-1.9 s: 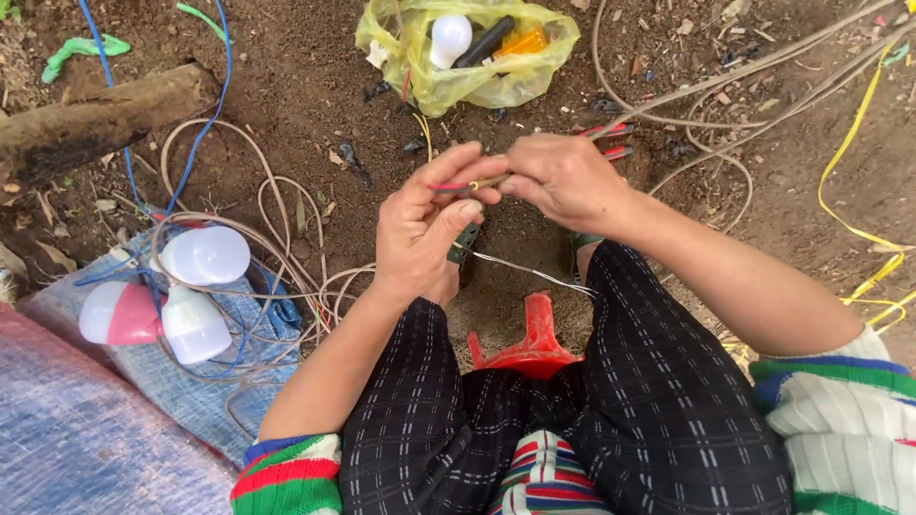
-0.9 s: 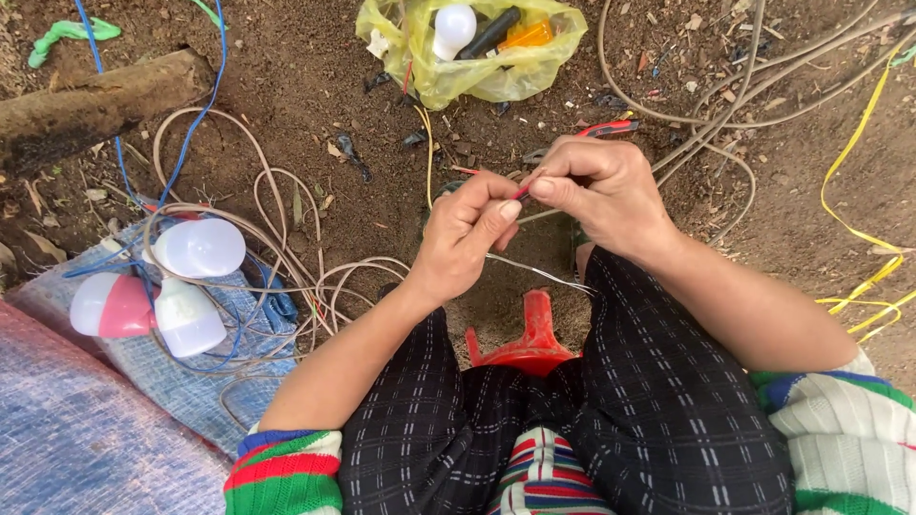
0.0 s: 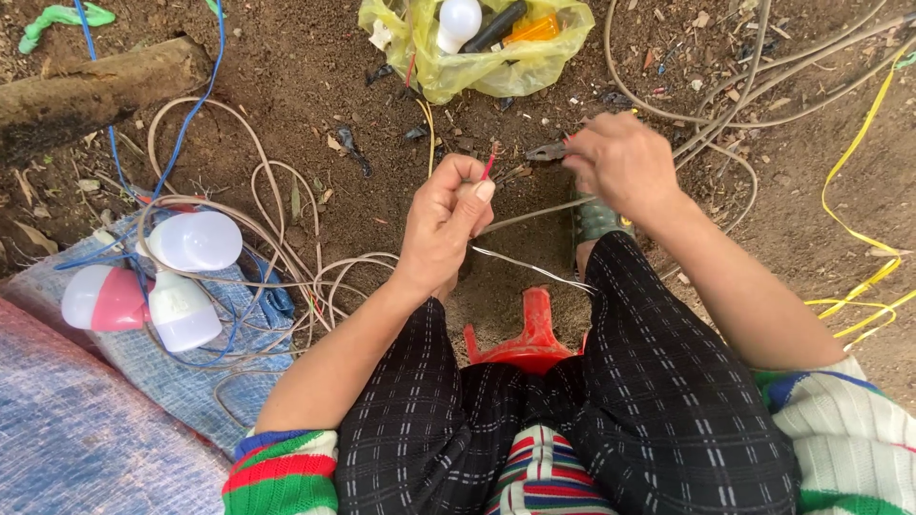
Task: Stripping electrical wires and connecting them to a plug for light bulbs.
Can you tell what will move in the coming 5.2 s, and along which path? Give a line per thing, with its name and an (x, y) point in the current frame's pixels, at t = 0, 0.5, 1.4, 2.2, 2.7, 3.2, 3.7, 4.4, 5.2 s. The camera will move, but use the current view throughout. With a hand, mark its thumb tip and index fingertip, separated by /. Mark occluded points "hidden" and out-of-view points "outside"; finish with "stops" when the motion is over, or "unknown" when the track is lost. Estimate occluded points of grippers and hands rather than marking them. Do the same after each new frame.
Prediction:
red-handled pliers: (561, 149) (573, 148) (566, 148) (604, 214) (433, 242) (392, 278) (409, 266) (501, 236) (492, 246)
long beige electrical cable: (518, 219) (513, 219) (500, 221) (471, 232) (425, 269) (405, 278) (433, 271) (642, 177) (633, 182)
left hand: (481, 186)/(490, 190) (468, 180)/(483, 183) (462, 179)/(483, 183) (453, 182)/(467, 186) (411, 226)/(426, 229) (367, 234)/(379, 226) (401, 244)/(410, 237) (461, 244)/(467, 248) (451, 247)/(460, 250)
right hand: (566, 165)/(574, 158) (592, 168)/(602, 155) (607, 168)/(616, 161) (667, 276)/(642, 289) (520, 241)/(487, 216) (483, 272)/(459, 241) (496, 254)/(461, 223) (525, 235)/(508, 226) (518, 235)/(515, 225)

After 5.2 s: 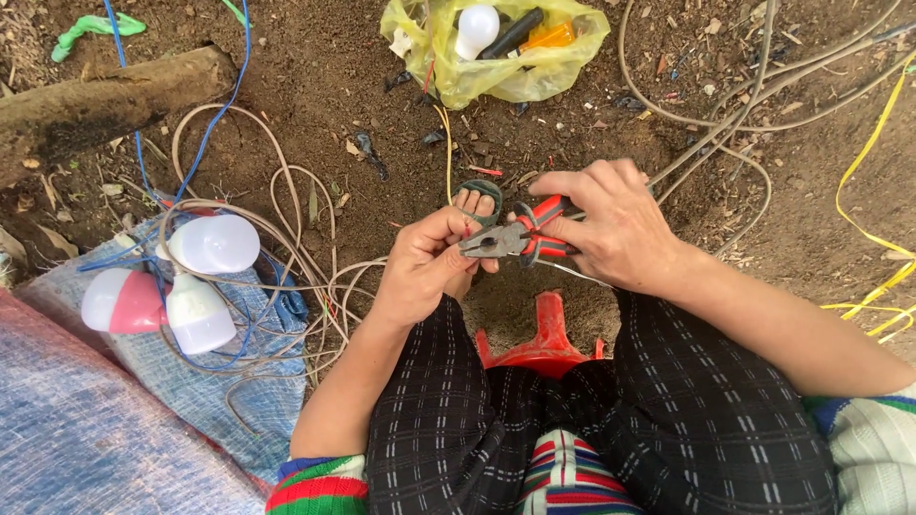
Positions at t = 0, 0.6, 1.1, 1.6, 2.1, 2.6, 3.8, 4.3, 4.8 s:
red-handled pliers: (524, 237) (532, 254) (535, 238) (536, 255) (536, 242) (545, 249) (541, 245) (538, 231) (636, 105)
long beige electrical cable: (658, 177) (668, 186) (667, 189) (671, 190) (664, 196) (659, 197) (655, 197) (504, 255) (509, 251)
left hand: (476, 243)/(484, 246) (493, 263)/(496, 274) (490, 245)/(493, 258) (497, 267)/(496, 282) (492, 251)/(499, 260) (497, 245)/(501, 253) (487, 236)/(485, 255) (489, 216)/(485, 242) (435, 222)/(452, 245)
right hand: (539, 233)/(537, 224) (563, 215)/(539, 232) (563, 214)/(539, 218) (558, 215)/(530, 229) (558, 231)/(544, 238) (558, 295)/(514, 268) (556, 271)/(529, 257) (549, 259)/(526, 245) (605, 184)/(596, 136)

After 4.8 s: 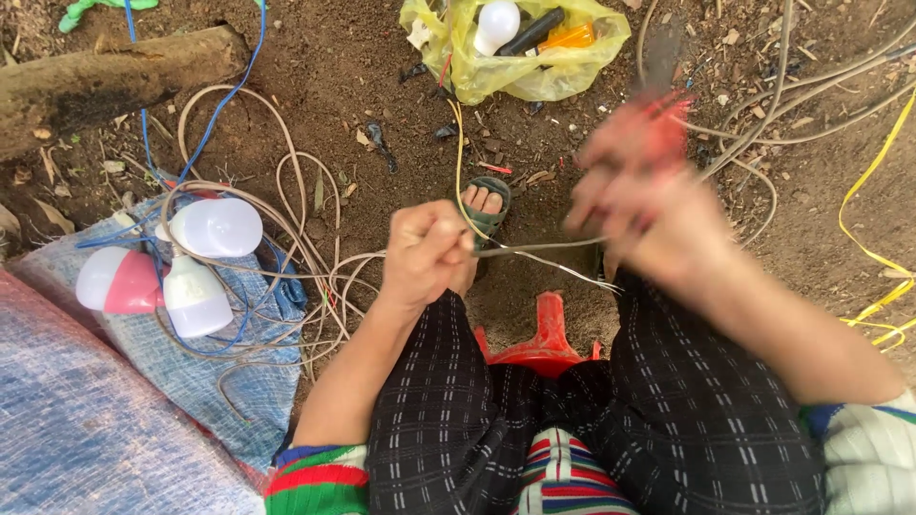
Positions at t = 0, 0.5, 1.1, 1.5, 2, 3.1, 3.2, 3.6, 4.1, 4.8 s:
red-handled pliers: (661, 107) (579, 195) (551, 227) (554, 232) (559, 221) (556, 233) (556, 233) (557, 233) (555, 235) (607, 182)
long beige electrical cable: (524, 248) (523, 243) (513, 245) (684, 195) (683, 185) (682, 180) (682, 180) (682, 179) (684, 177) (537, 223)
left hand: (451, 215)/(466, 239) (465, 212)/(476, 214) (490, 229)/(498, 238) (497, 235)/(495, 250) (511, 211)/(510, 225) (494, 235)/(496, 234) (494, 236)/(496, 236) (501, 238)/(499, 242) (502, 238)/(497, 242) (482, 207)/(488, 211)
right hand: (624, 186)/(619, 136) (602, 231)/(568, 194) (594, 247)/(549, 225) (583, 247)/(557, 233) (582, 235)/(572, 228) (587, 251)/(558, 234) (586, 252)/(561, 236) (590, 253)/(562, 237) (591, 257)/(564, 239) (603, 223)/(593, 207)

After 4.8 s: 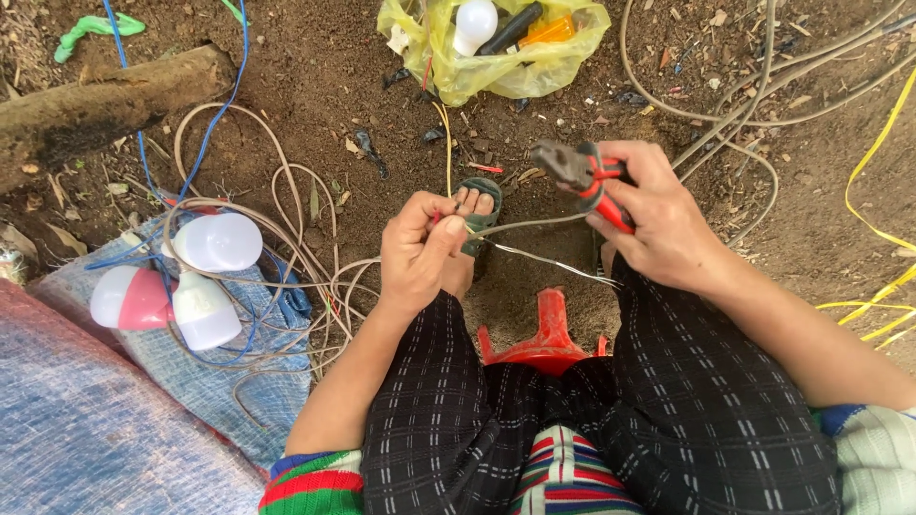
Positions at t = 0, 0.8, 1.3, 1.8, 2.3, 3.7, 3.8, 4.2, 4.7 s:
red-handled pliers: (590, 179) (534, 237) (531, 237) (533, 238) (539, 222) (691, 117) (652, 144) (563, 204) (539, 213)
long beige electrical cable: (518, 225) (668, 169) (671, 168) (670, 169) (659, 164) (527, 212) (518, 209) (499, 207) (648, 158)
left hand: (462, 212)/(469, 215) (481, 248)/(476, 235) (479, 246)/(470, 235) (475, 236)/(460, 243) (504, 220)/(483, 223) (453, 215)/(464, 204) (453, 214)/(463, 196) (460, 209)/(466, 197) (468, 212)/(471, 204)
right hand: (588, 219)/(577, 205) (560, 260)/(540, 242) (554, 267)/(535, 242) (560, 262)/(541, 243) (567, 248)/(545, 225) (641, 181)/(657, 85) (622, 189)/(625, 130) (578, 242)/(563, 218) (565, 245)/(546, 217)

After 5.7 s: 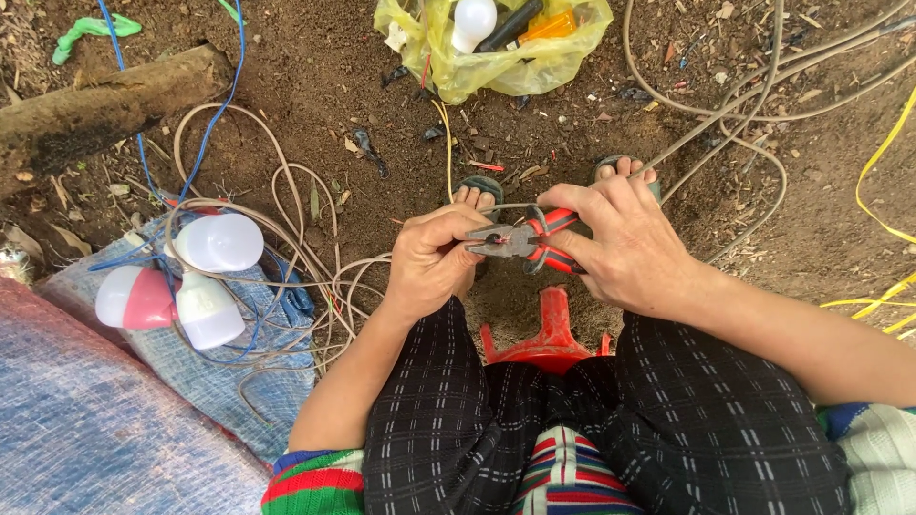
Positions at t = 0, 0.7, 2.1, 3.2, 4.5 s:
red-handled pliers: (531, 240) (538, 238) (545, 233) (547, 248) (542, 238)
left hand: (488, 246)/(494, 245) (490, 238)/(505, 238) (483, 235)/(495, 235) (493, 251)/(510, 251) (492, 243)/(498, 266)
right hand: (567, 242)/(555, 242) (577, 238)/(528, 221) (605, 227)/(553, 221) (586, 217)/(545, 219) (579, 252)/(533, 233)

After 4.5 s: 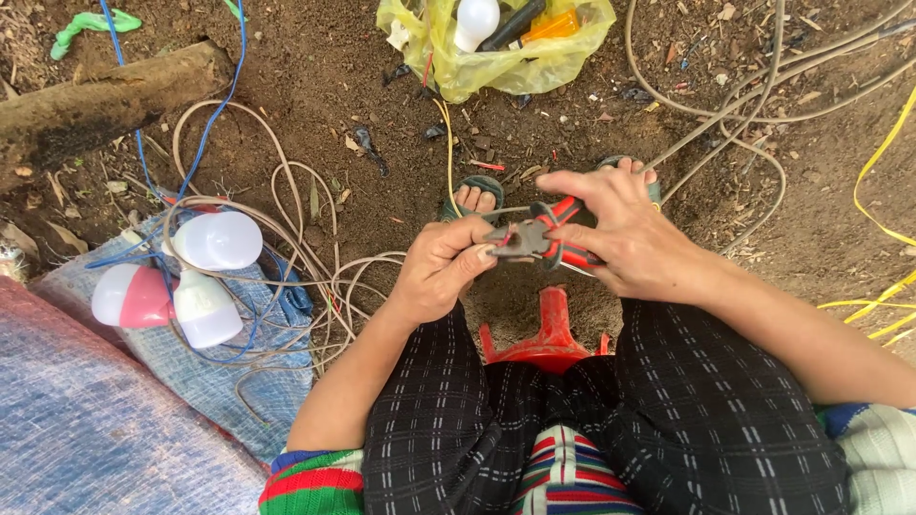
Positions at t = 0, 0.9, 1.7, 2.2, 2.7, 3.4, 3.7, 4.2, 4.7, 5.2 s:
red-handled pliers: (544, 239) (543, 279) (545, 247) (550, 238) (556, 218) (548, 208) (545, 215) (675, 121) (692, 127) (544, 220)
long beige electrical cable: (508, 210) (510, 218) (511, 203) (509, 192) (507, 200) (666, 148) (488, 203) (529, 206) (532, 214) (661, 157)
left hand: (494, 243)/(500, 266) (500, 283)/(494, 309) (499, 259)/(505, 262) (502, 258)/(506, 248) (504, 235)/(507, 239) (499, 222)/(512, 233) (505, 230)/(512, 221) (468, 218)/(488, 199) (472, 229)/(487, 220) (461, 223)/(477, 222)
right hand: (580, 253)/(535, 234) (567, 241)/(545, 251) (569, 234)/(555, 234) (569, 227)/(552, 214) (605, 192)/(550, 172) (592, 217)/(555, 196) (604, 197)/(549, 170) (657, 168)/(662, 146) (663, 155)/(667, 113) (600, 238)/(542, 216)

